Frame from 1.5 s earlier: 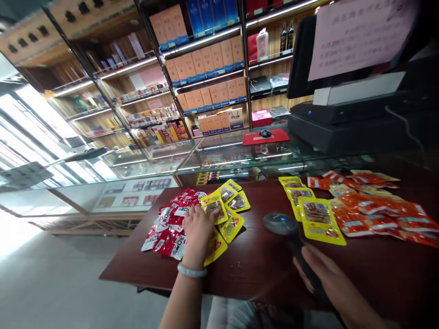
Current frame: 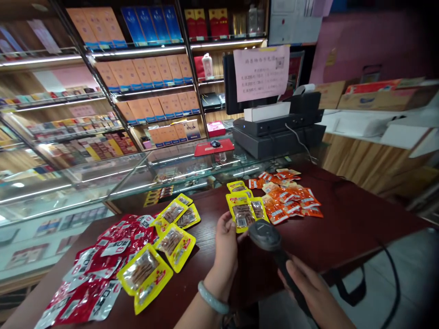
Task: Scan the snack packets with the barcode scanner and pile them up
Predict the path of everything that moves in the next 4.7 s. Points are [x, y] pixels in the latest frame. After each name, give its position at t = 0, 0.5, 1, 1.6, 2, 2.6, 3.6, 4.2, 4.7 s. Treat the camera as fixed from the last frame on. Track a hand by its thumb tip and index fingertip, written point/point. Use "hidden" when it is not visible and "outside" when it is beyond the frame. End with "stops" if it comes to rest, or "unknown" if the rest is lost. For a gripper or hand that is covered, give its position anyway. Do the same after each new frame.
black handheld barcode scanner: [274, 249] [283, 246] [247, 249] [241, 249] [244, 230] [257, 204] [221, 227] [242, 215] hidden
yellow snack packet: [241, 213] [249, 227] stops
yellow snack packet: [175, 245] [175, 245] [175, 245] [201, 237] [217, 231] [233, 189] [241, 188] [241, 188] hidden
yellow snack packet: [170, 215] [170, 215] [170, 215] [170, 215] [170, 215] [170, 215] [171, 212] [218, 207] [243, 193]
left hand: [238, 220]/[231, 214] [253, 239]/[243, 220] [172, 246]/[157, 243] unknown
right hand: [289, 258]/[276, 253] [291, 256]/[287, 260] [255, 258]/[251, 254] [248, 252]/[244, 252] [250, 236]/[245, 233] [263, 210]/[262, 221] [226, 233]/[227, 237] [247, 219]/[248, 233] unknown

